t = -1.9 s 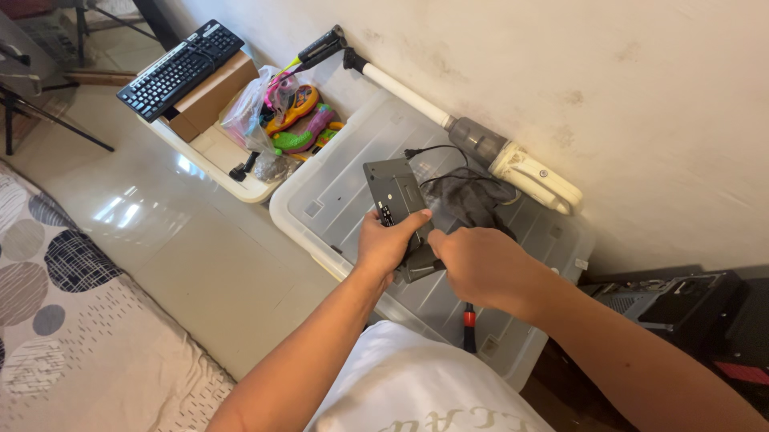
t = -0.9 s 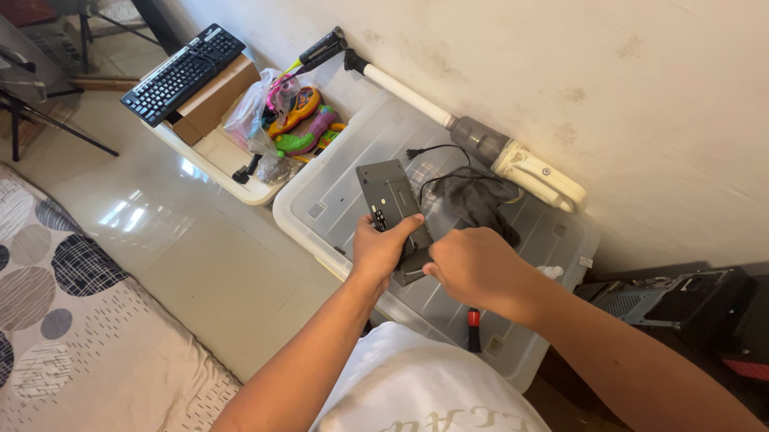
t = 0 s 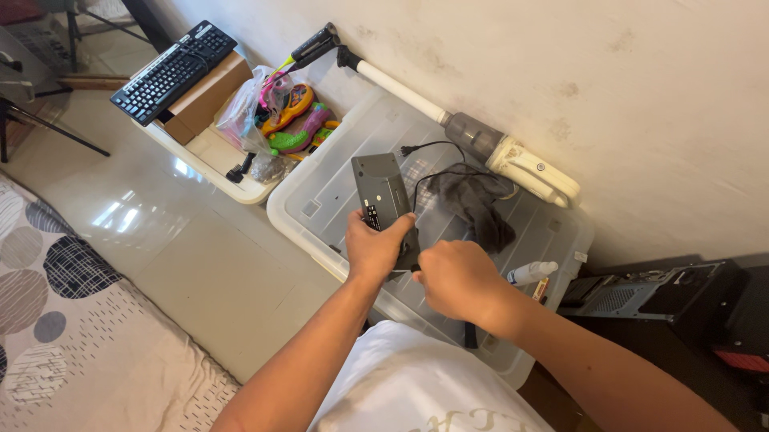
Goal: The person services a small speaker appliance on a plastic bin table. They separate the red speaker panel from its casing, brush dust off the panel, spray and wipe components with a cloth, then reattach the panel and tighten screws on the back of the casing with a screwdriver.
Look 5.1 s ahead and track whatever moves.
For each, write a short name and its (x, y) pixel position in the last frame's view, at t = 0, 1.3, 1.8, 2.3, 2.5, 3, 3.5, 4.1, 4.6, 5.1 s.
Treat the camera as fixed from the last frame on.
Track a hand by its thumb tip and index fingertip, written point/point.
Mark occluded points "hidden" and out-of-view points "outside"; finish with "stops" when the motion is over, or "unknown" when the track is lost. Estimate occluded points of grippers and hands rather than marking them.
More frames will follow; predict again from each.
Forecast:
grey speaker casing with power cord: (384, 210) (388, 197) (377, 194) (347, 207) (344, 211) (340, 221) (344, 223) (351, 221) (354, 216) (359, 209)
black-handled screwdriver: hidden hidden hidden (451, 283) (435, 285) (409, 276) hidden hidden (418, 280) (450, 268)
left hand: (411, 216)/(374, 214) (417, 204)/(375, 202) (402, 203)/(366, 201) (338, 206)/(339, 207) (335, 214)/(336, 210) (329, 227)/(332, 218) (333, 231)/(335, 215) (344, 231)/(342, 217) (348, 225)/(344, 212) (361, 216)/(352, 211)
right hand: (421, 280)/(440, 286) (420, 270)/(422, 268) (412, 258)/(426, 261) (437, 285)/(441, 294) (423, 285)/(422, 284) (408, 276)/(400, 267) (409, 277)/(408, 280) (406, 282)/(400, 276) (403, 277)/(413, 280) (427, 261)/(433, 267)

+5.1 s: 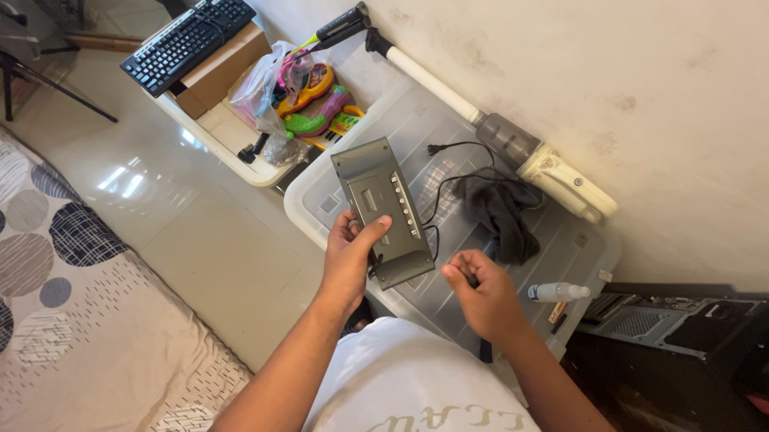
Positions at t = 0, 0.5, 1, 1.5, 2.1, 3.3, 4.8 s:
grey speaker casing with power cord: (382, 212) (389, 214) (392, 214) stops
black-handled screwdriver: (471, 280) (456, 275) (456, 275) (478, 277) (463, 275) (463, 275) (480, 268)
left hand: (384, 220)/(373, 212) (394, 227)/(378, 214) (402, 229)/(384, 212) (397, 225)/(383, 212) (406, 227)/(388, 211) (411, 225)/(393, 208) (401, 220)/(385, 206)
right hand: (447, 270)/(453, 276) (436, 267)/(444, 270) (436, 269)/(445, 271) (452, 264)/(453, 274) (443, 265)/(452, 269) (446, 267)/(452, 266) (453, 269)/(454, 256)

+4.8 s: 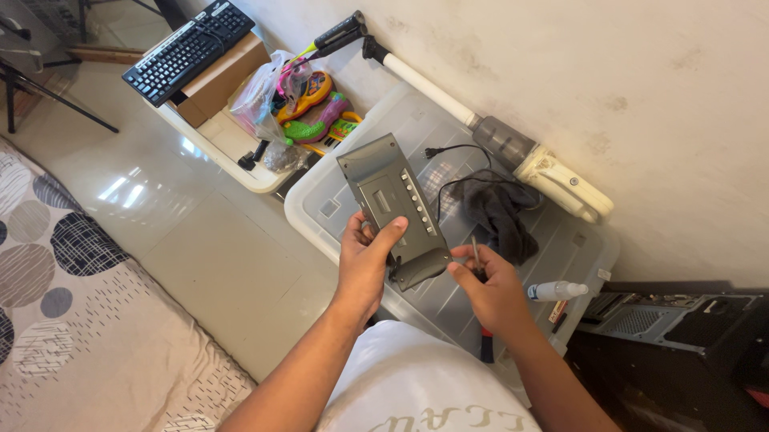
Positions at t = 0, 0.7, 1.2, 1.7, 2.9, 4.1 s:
left hand: (400, 221)/(384, 209) (393, 219)/(370, 211) (397, 221)/(373, 213) (397, 221)/(374, 213) (397, 223)/(374, 214) (422, 227)/(391, 214)
right hand: (452, 270)/(454, 257) (471, 286)/(476, 271) (467, 286)/(471, 270) (468, 286)/(474, 271) (473, 287)/(476, 275) (475, 282)/(485, 275)

